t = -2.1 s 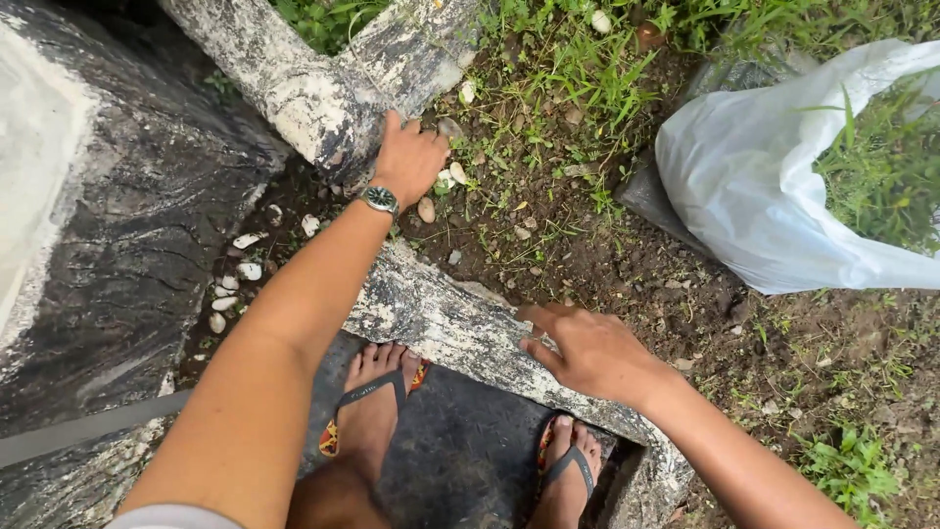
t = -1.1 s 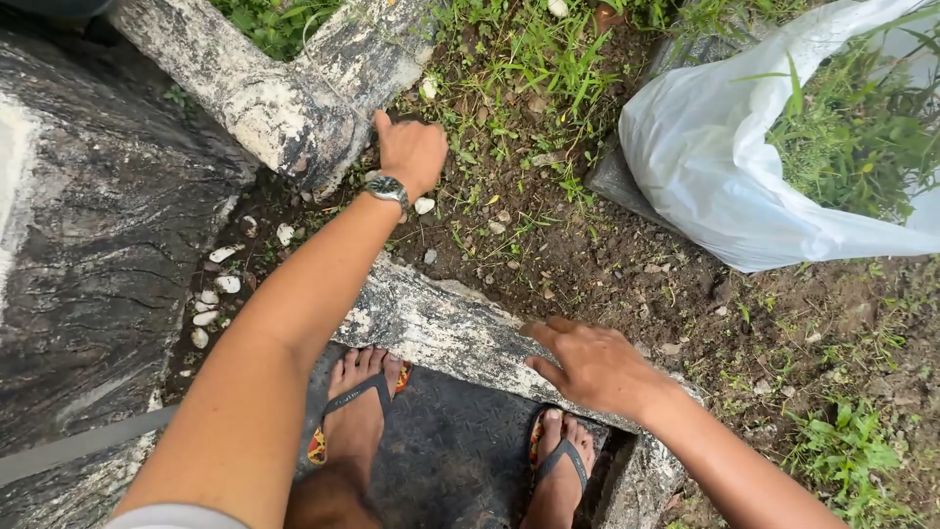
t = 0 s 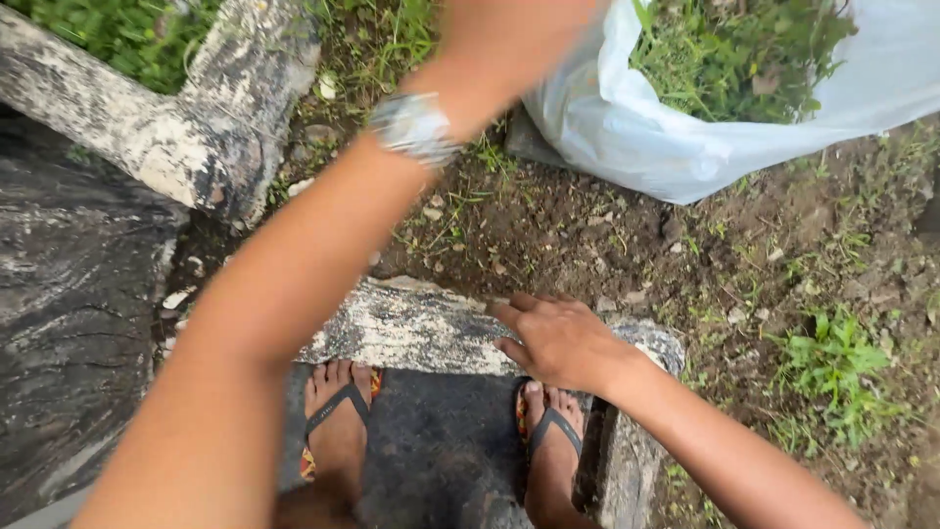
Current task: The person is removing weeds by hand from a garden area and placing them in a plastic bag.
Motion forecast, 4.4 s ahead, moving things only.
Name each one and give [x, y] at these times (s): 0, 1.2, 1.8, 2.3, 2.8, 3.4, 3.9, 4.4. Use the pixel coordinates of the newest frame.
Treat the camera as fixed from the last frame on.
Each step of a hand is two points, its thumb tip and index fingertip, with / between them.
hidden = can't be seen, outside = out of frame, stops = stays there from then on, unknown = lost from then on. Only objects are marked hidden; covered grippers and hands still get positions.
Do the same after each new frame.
right hand: [495, 346]/[491, 311] [504, 343]/[504, 312] [507, 349]/[507, 320] [513, 349]/[511, 321] [514, 355]/[513, 324] [534, 358]/[532, 329] [527, 358]/[522, 330] [529, 376]/[528, 340]

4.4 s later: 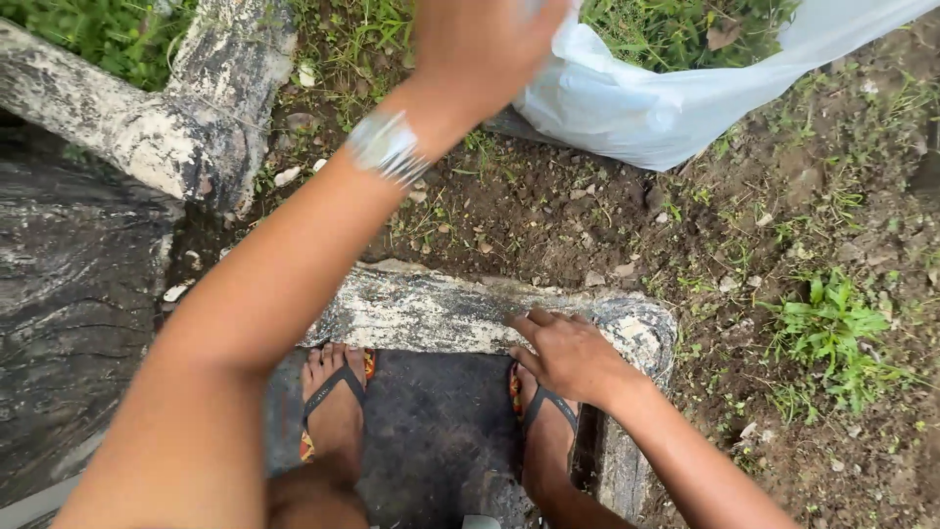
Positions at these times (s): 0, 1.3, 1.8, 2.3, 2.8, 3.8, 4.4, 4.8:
right hand: [512, 352]/[510, 318] [492, 352]/[490, 323] [494, 353]/[494, 322] [493, 354]/[494, 323] [497, 357]/[493, 326] [494, 364]/[492, 335] [489, 355]/[489, 330] [477, 352]/[477, 326]

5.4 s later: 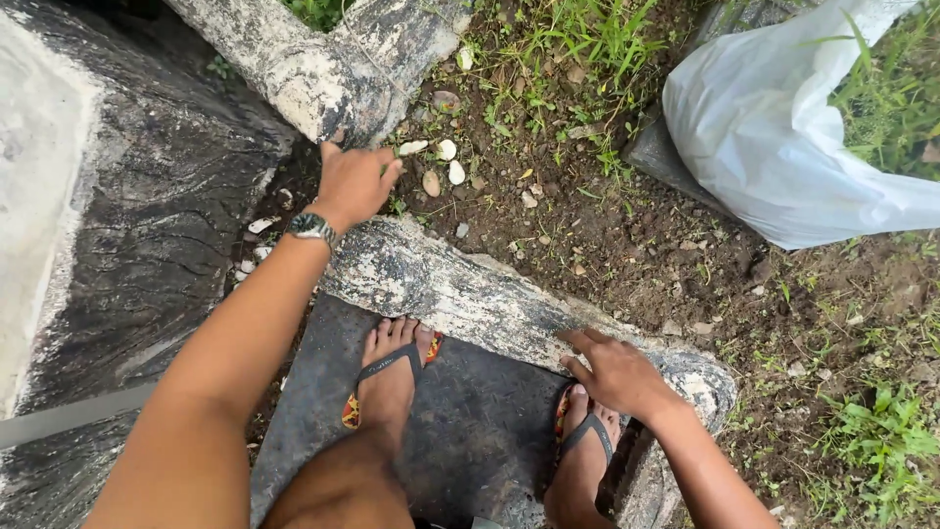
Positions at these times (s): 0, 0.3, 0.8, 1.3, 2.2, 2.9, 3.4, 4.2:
small bunch of green weeds: [394, 203] [381, 196] [361, 184] [349, 193] [360, 183] hidden hidden hidden
left hand: [399, 167]/[388, 183] [409, 194]/[374, 221] [355, 184]/[358, 205] [333, 192]/[332, 211] [375, 185]/[358, 207] [354, 142]/[343, 173] outside [389, 156]/[375, 117]
right hand: [560, 359]/[559, 335] [560, 362]/[559, 336] [563, 367]/[561, 341] [564, 371]/[564, 348] [560, 374]/[559, 351] [562, 373]/[562, 351] [565, 372]/[565, 348] [582, 374]/[580, 349]

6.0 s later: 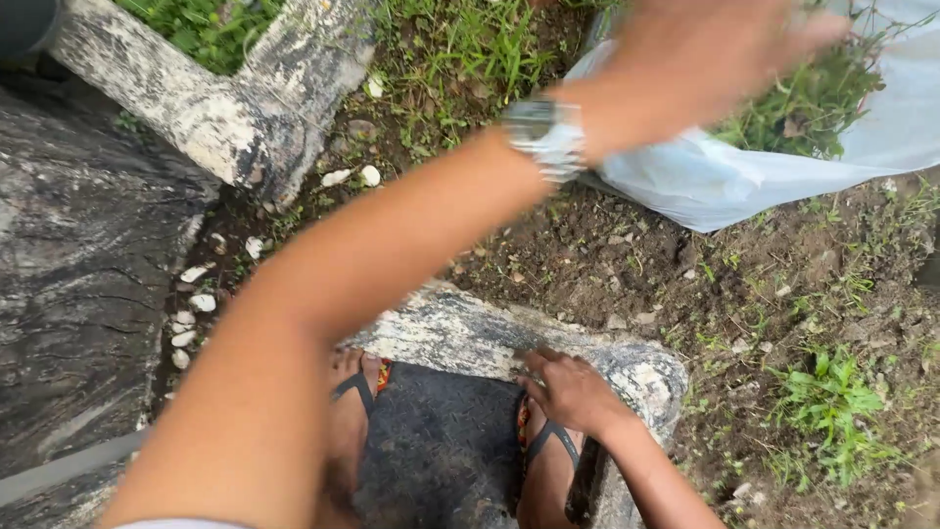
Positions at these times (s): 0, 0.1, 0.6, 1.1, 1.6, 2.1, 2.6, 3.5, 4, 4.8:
left hand: [840, 32]/[790, 5] [621, 24]/[613, 14] [349, 206]/[337, 192] [347, 196]/[346, 189] [352, 190]/[346, 181] [351, 196]/[347, 189] [348, 192]/[341, 194] [309, 185]/[308, 191] [319, 203]/[318, 203] [339, 216]/[324, 224]
right hand: [519, 382]/[521, 360] [517, 381]/[520, 354] [499, 375]/[496, 353] [494, 376]/[494, 352] [499, 378]/[499, 354] [498, 378]/[498, 360] [497, 378]/[497, 359] [498, 374]/[496, 351] [499, 383]/[498, 361] [497, 382]/[496, 360]

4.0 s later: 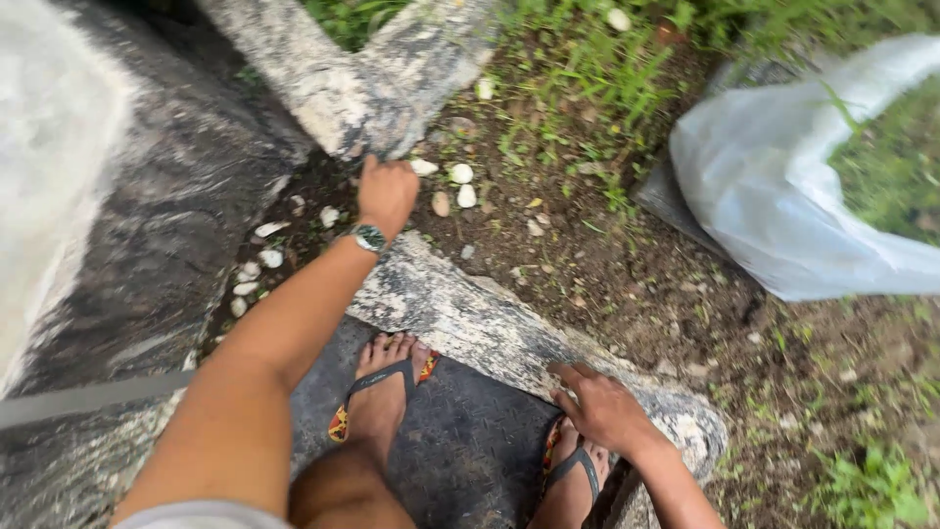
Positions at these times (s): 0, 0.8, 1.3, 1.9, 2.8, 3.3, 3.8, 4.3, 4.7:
left hand: [399, 177]/[397, 177] [415, 194]/[399, 199] [405, 201]/[390, 211] [623, 184]/[584, 175] [939, 135]/outside [875, 108]/[905, 81] [743, 65]/[757, 70] [722, 46]/[736, 50] [652, 61]/[669, 57]
right hand: [551, 391]/[549, 368] [550, 390]/[549, 367] [564, 394]/[559, 366] [572, 410]/[573, 376] outside [834, 355]/[901, 315] [751, 272]/[775, 264] [889, 289]/[861, 283] outside

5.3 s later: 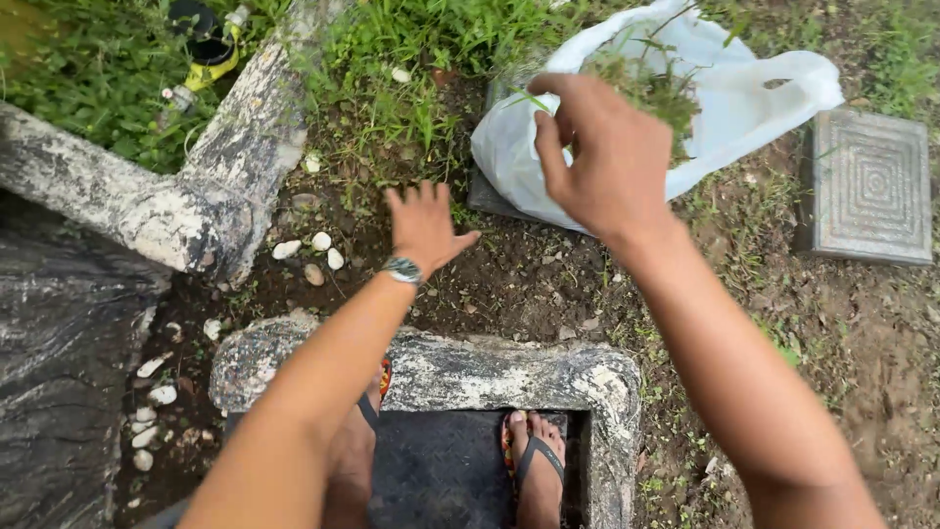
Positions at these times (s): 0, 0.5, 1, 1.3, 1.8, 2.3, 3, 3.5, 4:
left hand: [478, 232]/[437, 186] [451, 208]/[448, 209] [440, 202]/[434, 216] [443, 213]/[425, 226] [467, 231]/[460, 249] [651, 98]/[631, 93] [456, 171]/[448, 99] [459, 167]/[431, 136] [438, 156]/[420, 177]
right hand: [541, 114]/[536, 89] [579, 172]/[570, 153] [767, 185]/[787, 159] [757, 201]/[759, 184] [730, 209]/[738, 181] [712, 210]/[717, 174] [634, 214]/[628, 184] [623, 219]/[619, 191] [645, 235]/[639, 209]

